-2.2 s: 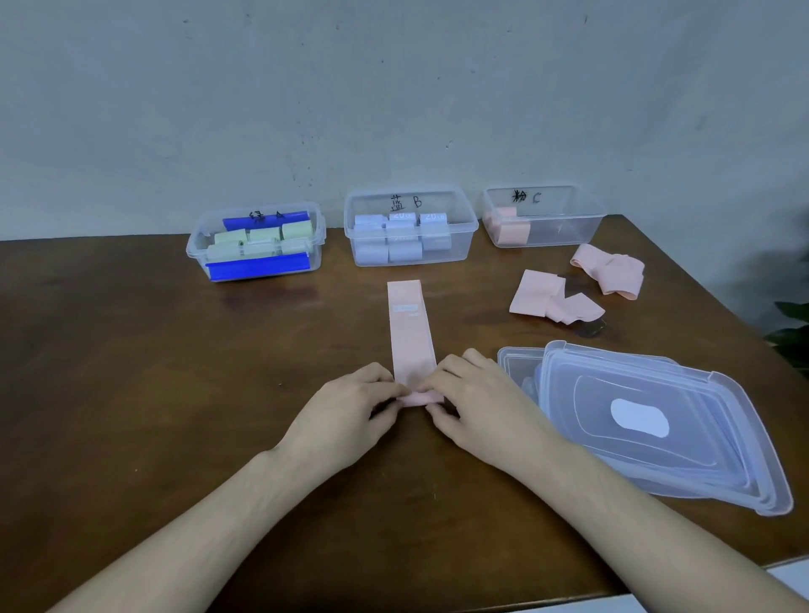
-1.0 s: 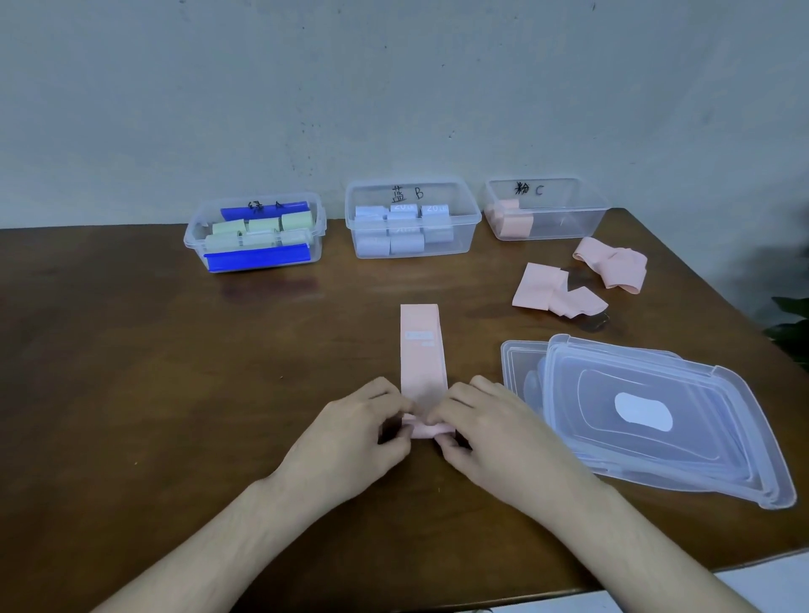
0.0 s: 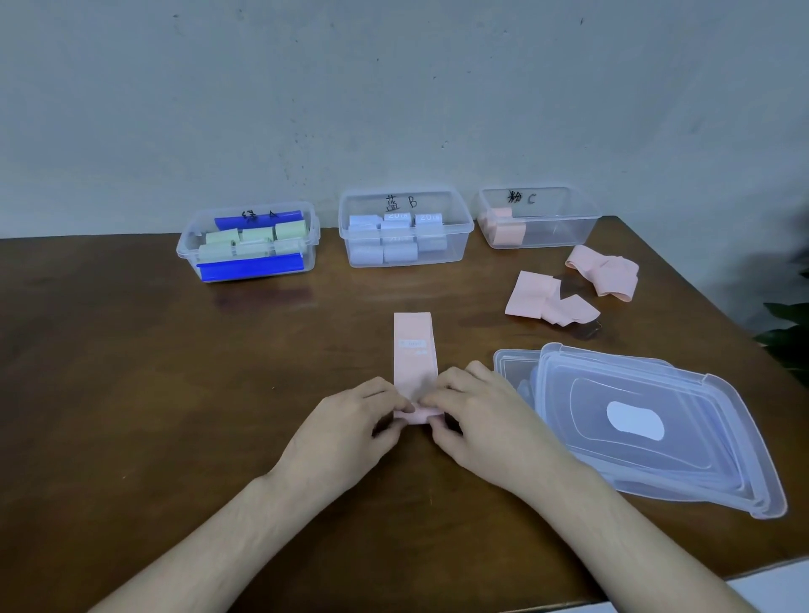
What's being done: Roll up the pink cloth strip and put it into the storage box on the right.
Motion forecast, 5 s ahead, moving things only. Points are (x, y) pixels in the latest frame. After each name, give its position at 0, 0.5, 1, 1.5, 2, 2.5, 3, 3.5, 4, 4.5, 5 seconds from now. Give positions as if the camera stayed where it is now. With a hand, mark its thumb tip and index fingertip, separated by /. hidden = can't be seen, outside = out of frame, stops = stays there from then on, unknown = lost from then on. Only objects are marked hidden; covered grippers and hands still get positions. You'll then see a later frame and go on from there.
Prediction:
pink cloth strip: (416, 368) (416, 375) (419, 410) (419, 403) (419, 397) (419, 389) (420, 416) (419, 408) (417, 399) (426, 369) (498, 273)
left hand: (406, 424)/(416, 415) (411, 426)/(418, 413) (412, 477)/(423, 465) (413, 458)/(423, 443) (408, 426)/(418, 415) (408, 427)/(417, 410) (415, 443)/(425, 422) (412, 429)/(421, 412) (403, 408)/(414, 381) (406, 375)/(419, 334) (494, 277)/(498, 281)
right hand: (425, 412)/(408, 397) (433, 423)/(420, 416) (430, 459)/(416, 446) (425, 452)/(415, 438) (433, 442)/(418, 419) (426, 425)/(414, 401) (431, 455)/(411, 422) (429, 430)/(417, 403) (426, 404)/(417, 389) (427, 377)/(431, 368) (500, 288)/(514, 277)

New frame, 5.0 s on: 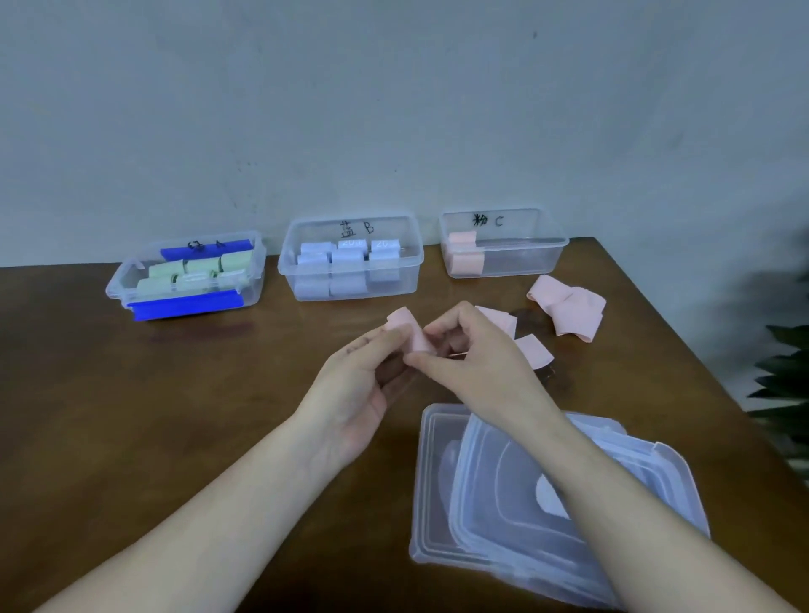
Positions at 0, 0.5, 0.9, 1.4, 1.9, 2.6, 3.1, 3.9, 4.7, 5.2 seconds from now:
pink cloth strip: (411, 331) (452, 235) (456, 217) (463, 226) (466, 221) (460, 222) (460, 222) (462, 225) (466, 238) (462, 238)
left hand: (407, 335)/(419, 335) (472, 226)/(466, 233) (464, 219)/(468, 212) (464, 229)/(472, 222) (477, 218)/(468, 221) (466, 219)/(461, 223) (468, 219)/(458, 220) (468, 223)/(461, 224) (468, 250)/(469, 256) (455, 251)/(468, 255)
right hand: (405, 353)/(424, 339) (504, 223)/(497, 223) (474, 246)/(475, 250) (473, 246)/(479, 243) (475, 248)/(470, 244) (478, 252)/(468, 250) (478, 257)/(470, 256) (476, 258)/(469, 259) (469, 250)/(471, 252) (477, 254)/(468, 255)

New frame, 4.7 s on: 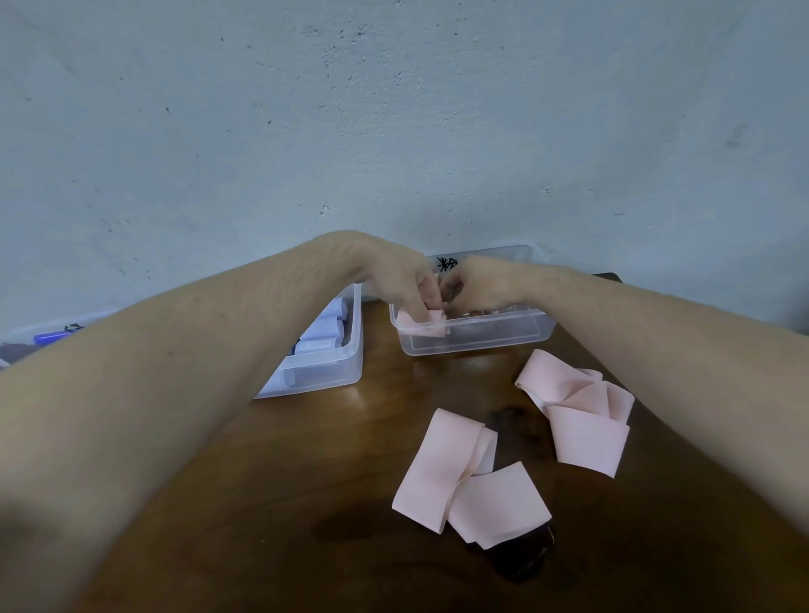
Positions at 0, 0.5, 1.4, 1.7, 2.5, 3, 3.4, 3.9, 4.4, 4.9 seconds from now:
pink cloth strip: (465, 482) (465, 482) (465, 482) (465, 478) (324, 545) outside outside outside outside outside
left hand: (429, 319)/(434, 325) (415, 317)/(433, 321) (407, 355)/(415, 358) (417, 537)/(436, 462) (212, 488)/(217, 471) outside outside (196, 495)/(207, 437) outside outside
right hand: (437, 311)/(440, 313) (447, 317)/(437, 317) (476, 304)/(479, 319) (469, 441)/(474, 441) (287, 555)/(284, 538) outside outside outside/(240, 602) outside outside

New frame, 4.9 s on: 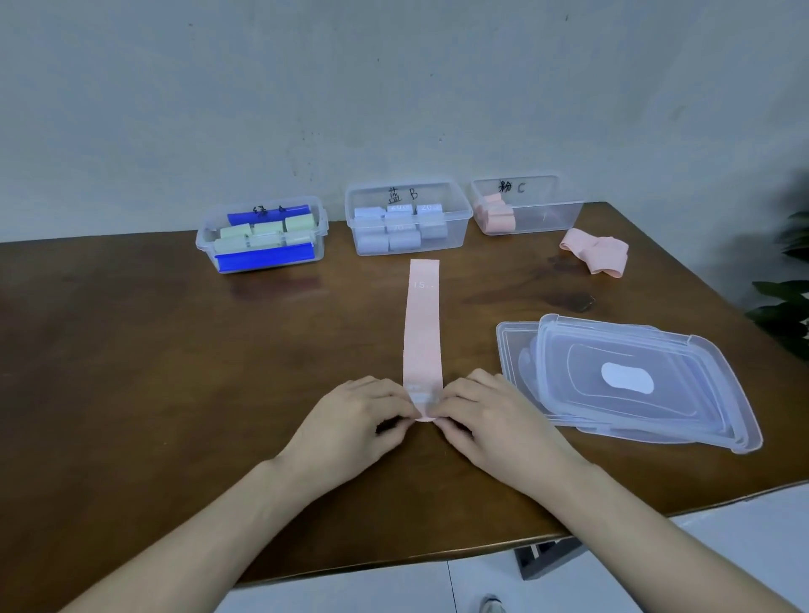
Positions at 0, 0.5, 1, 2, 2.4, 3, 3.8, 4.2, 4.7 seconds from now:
pink cloth strip: (422, 341) (424, 351) (422, 355) (420, 353) (420, 352) (419, 344) (417, 361) (414, 362) (415, 353)
left hand: (412, 422)/(422, 417) (412, 439)/(426, 432) (420, 440)/(432, 433) (420, 432)/(431, 428) (416, 436)/(426, 433) (411, 410)/(424, 403) (408, 435)/(416, 426) (408, 431)/(418, 411) (409, 414)/(423, 392)
right hand: (435, 422)/(425, 415) (439, 438)/(427, 431) (436, 436)/(422, 429) (434, 434)/(423, 430) (434, 424)/(426, 423) (437, 419)/(423, 396) (433, 432)/(419, 414) (432, 433)/(418, 413) (427, 415)/(416, 396)

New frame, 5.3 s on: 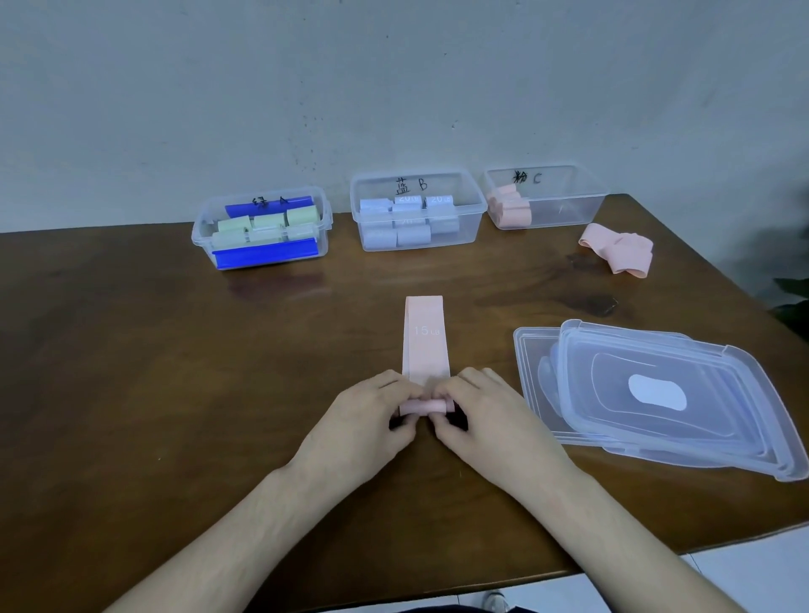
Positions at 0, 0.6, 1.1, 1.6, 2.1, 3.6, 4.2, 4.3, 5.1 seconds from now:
pink cloth strip: (426, 356) (431, 379) (432, 368) (432, 358) (435, 393) (438, 378) (437, 371) (438, 370) (429, 358)
left hand: (421, 414)/(431, 395) (422, 434)/(434, 416) (419, 409)/(432, 391) (420, 395)/(435, 377) (427, 434)/(435, 418) (421, 390)/(432, 369) (421, 386)/(431, 357) (422, 385)/(432, 354) (414, 339)/(418, 338)
right hand: (429, 409)/(425, 400) (434, 432)/(429, 418) (435, 417)/(431, 403) (439, 403)/(433, 383) (442, 432)/(432, 419) (439, 396)/(437, 382) (440, 382)/(436, 369) (440, 379)/(436, 366) (418, 350)/(438, 360)

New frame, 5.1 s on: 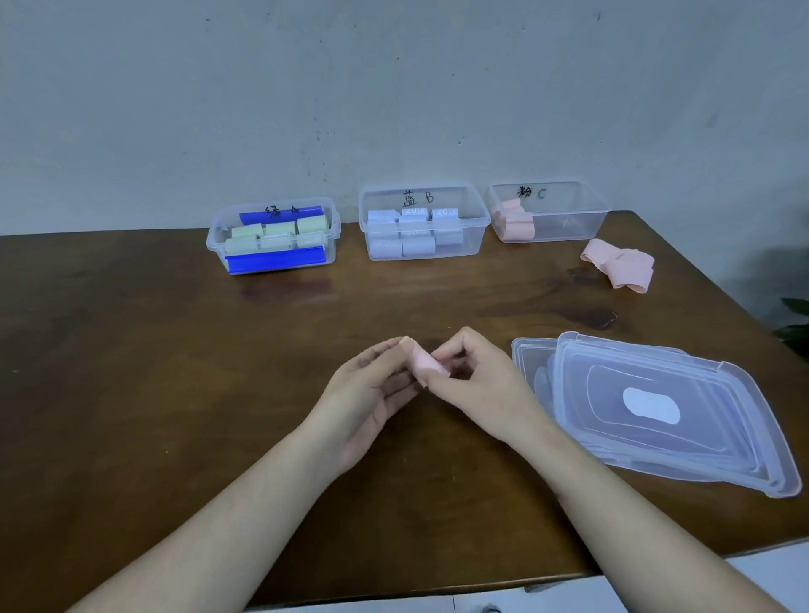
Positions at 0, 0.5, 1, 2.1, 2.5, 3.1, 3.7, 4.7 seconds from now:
pink cloth strip: (423, 361) (426, 396) (483, 378) (592, 194) (544, 204) (529, 208) (544, 204) (544, 204)
pink cloth strip: (621, 265) (621, 265) (621, 265) (621, 265) (621, 265) (621, 265) (621, 265) (610, 232)
left hand: (413, 345)/(417, 345) (429, 380)/(435, 360) (487, 392)/(483, 363) (585, 208)/(580, 185) (533, 199)/(533, 201) (530, 209)/(525, 213) (547, 208)/(548, 205) (608, 255)/(591, 242)
right hand: (416, 355)/(435, 366) (397, 435)/(401, 350) (449, 403)/(473, 347) (580, 200)/(578, 206) (544, 206)/(541, 208) (532, 207)/(535, 209) (551, 191)/(548, 188) (616, 221)/(619, 220)

